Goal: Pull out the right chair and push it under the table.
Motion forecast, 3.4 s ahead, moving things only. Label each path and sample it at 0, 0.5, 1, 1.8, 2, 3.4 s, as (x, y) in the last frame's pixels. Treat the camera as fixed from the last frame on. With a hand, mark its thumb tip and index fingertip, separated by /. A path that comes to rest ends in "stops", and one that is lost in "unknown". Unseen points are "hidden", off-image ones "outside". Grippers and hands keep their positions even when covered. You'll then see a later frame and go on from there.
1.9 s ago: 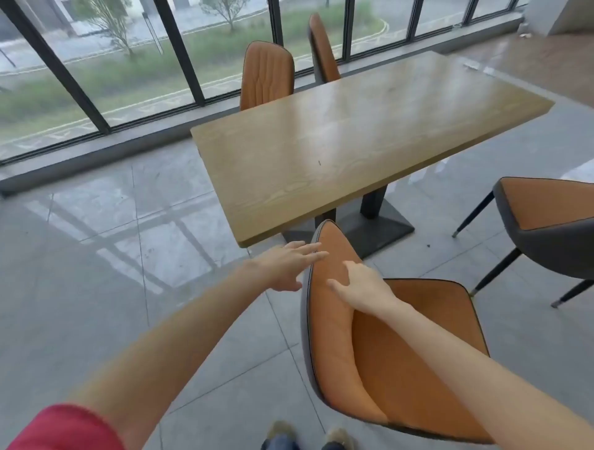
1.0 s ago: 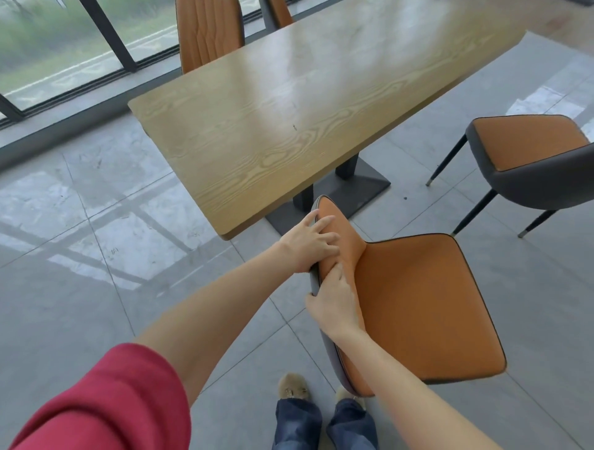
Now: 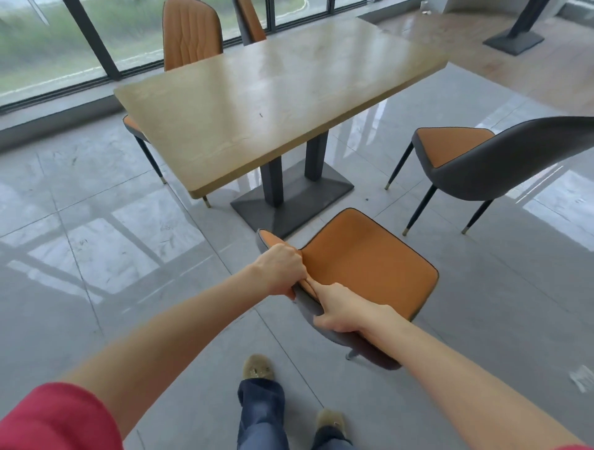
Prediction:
orange and grey chair: (353, 274) (389, 343) (391, 392) (420, 358) (427, 340) (423, 286)
left hand: (303, 294)/(301, 278) (360, 400)/(352, 362) outside/(386, 435) (451, 437)/(431, 404) (452, 414)/(437, 383) (447, 310)/(427, 299)
right hand: (319, 319)/(300, 283) (396, 417)/(352, 371) outside/(395, 430) (533, 435)/(496, 394) (527, 403)/(493, 370) (482, 283)/(467, 268)

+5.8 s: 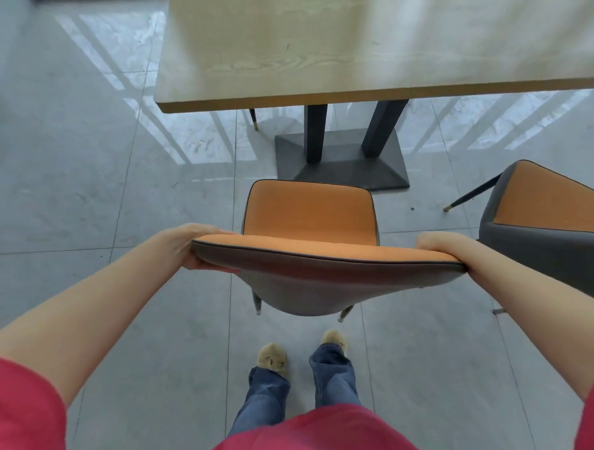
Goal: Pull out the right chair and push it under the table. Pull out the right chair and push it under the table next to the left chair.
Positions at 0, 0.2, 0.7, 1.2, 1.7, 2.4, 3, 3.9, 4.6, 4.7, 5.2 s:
orange and grey chair: (314, 246) (322, 226) (336, 224) (338, 229) (336, 222) (335, 205) (338, 219) (325, 223) stops
orange and grey chair: (543, 227) (543, 227) (543, 227) (543, 227) (543, 227) (543, 227) (543, 227) (543, 227) (543, 227) (551, 239) (518, 256)
left hand: (236, 248)/(249, 243) (252, 223)/(264, 215) (282, 229)/(283, 229) (314, 249)/(306, 253) (362, 285)/(371, 247) (343, 255)/(358, 225) (362, 282)/(376, 251) (591, 314)/(579, 252) outside outside outside/(593, 226)
right hand: (423, 255)/(424, 263) (435, 228)/(437, 234) (429, 223)/(442, 226) (412, 239)/(411, 235) (406, 277)/(388, 246) (418, 250)/(399, 232) (411, 273)/(397, 247) outside outside outside outside

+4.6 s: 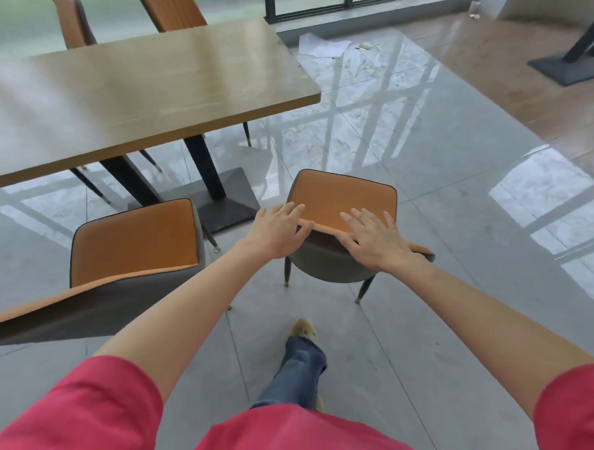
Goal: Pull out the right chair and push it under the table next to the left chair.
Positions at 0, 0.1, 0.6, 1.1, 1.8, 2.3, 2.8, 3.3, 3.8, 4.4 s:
orange and grey chair: (342, 225) (342, 228) (338, 249) (333, 262) (338, 261) (310, 247) (268, 238) (266, 231) (261, 214) (266, 217)
left hand: (312, 218)/(303, 201) (319, 208)/(309, 201) (299, 211)/(285, 213) (292, 219)/(277, 225) (293, 219)/(267, 227) (255, 220)/(229, 232) (213, 232)/(187, 251) (218, 222)/(210, 226) (256, 240)/(253, 219) (265, 245)/(253, 218)
right hand: (339, 227)/(343, 209) (353, 216)/(356, 206) (387, 241)/(392, 244) (392, 245)/(401, 254) (397, 246)/(409, 260) (366, 227)/(378, 236) (316, 203)/(331, 206) (314, 198)/(318, 209) (290, 224)/(270, 209) (287, 242)/(265, 211)

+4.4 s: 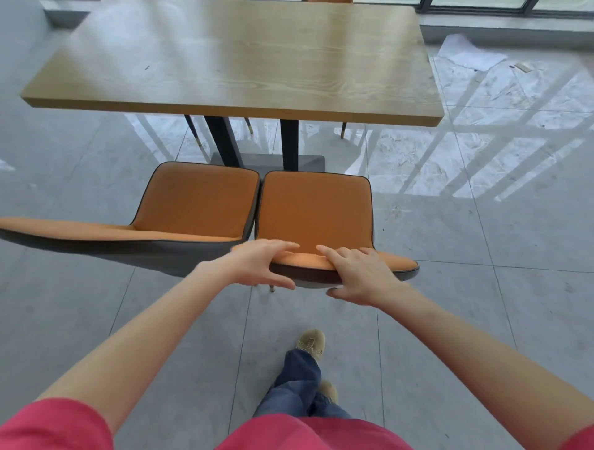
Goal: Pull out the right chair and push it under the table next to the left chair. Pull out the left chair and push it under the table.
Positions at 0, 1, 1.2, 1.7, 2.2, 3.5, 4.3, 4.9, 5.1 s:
orange and grey chair: (181, 223) (175, 222) (175, 218) (175, 217) (175, 218) (186, 208) stops
orange and grey chair: (316, 232) (329, 235) (327, 230) (329, 226) (330, 230) (309, 231) stops
left hand: (294, 279)/(296, 241) (164, 240)/(165, 231) (176, 228)/(178, 220) (177, 229)/(187, 217) (171, 237)/(181, 221) (175, 237)/(179, 213) (331, 226)/(323, 196) (458, 199)/(450, 168) (483, 173)/(474, 147)
right hand: (320, 284)/(311, 239) (284, 279)/(276, 252) (282, 266)/(271, 240) (285, 264)/(275, 240) (282, 268)/(275, 242) (258, 270)/(268, 228) (384, 247)/(387, 210) (507, 234)/(511, 197) (529, 201)/(535, 168)

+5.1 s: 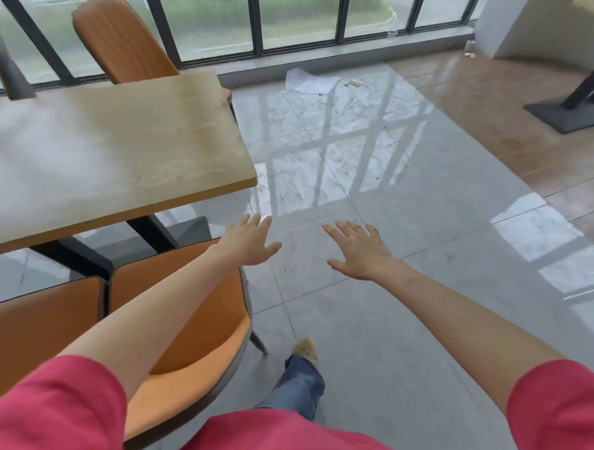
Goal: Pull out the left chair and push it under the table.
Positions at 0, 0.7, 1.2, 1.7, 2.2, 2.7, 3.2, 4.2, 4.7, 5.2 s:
left hand: (280, 241)/(270, 213) (319, 138)/(307, 124) (318, 85)/(304, 77) (277, 48)/(265, 43) (258, 30)/(248, 31) (246, 15)/(235, 17) (216, 8)/(204, 10) outside outside/(95, 0) (86, 6)/(73, 9)
right hand: (327, 255)/(324, 218) (348, 142)/(344, 121) (342, 84)/(335, 69) (294, 48)/(288, 37) (273, 29)/(267, 21) (261, 13)/(252, 8) (228, 3)/outside outside (119, 1)/(103, 2) (91, 8)/(75, 12)

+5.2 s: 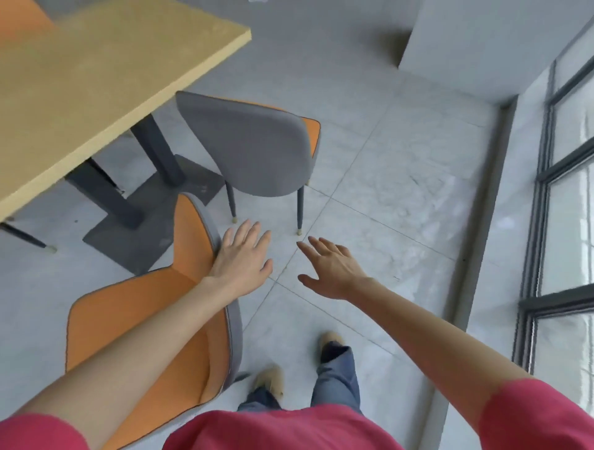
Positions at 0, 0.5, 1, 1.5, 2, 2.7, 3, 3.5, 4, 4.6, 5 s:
orange and grey chair: (162, 325) (162, 325) (174, 325) (179, 309) (208, 253) (208, 247) (179, 248) (143, 228) (139, 226) (137, 249) (132, 248)
left hand: (270, 250)/(267, 219) (232, 246)/(191, 223) (230, 261)/(181, 250) (239, 263)/(216, 242) (246, 261)/(239, 227) (227, 263)/(218, 235) (172, 260)/(167, 234) (132, 214)/(124, 191) (122, 222)/(117, 203) (136, 239)/(132, 222) (122, 231)/(116, 217)
right hand: (297, 272)/(299, 235) (240, 233)/(211, 195) (208, 222)/(172, 232) (225, 219)/(211, 224) (291, 245)/(278, 224) (280, 241)/(252, 229) (239, 241)/(209, 231) (190, 199)/(158, 188) (180, 202)/(148, 190) (186, 211)/(152, 205) (173, 207)/(141, 198)

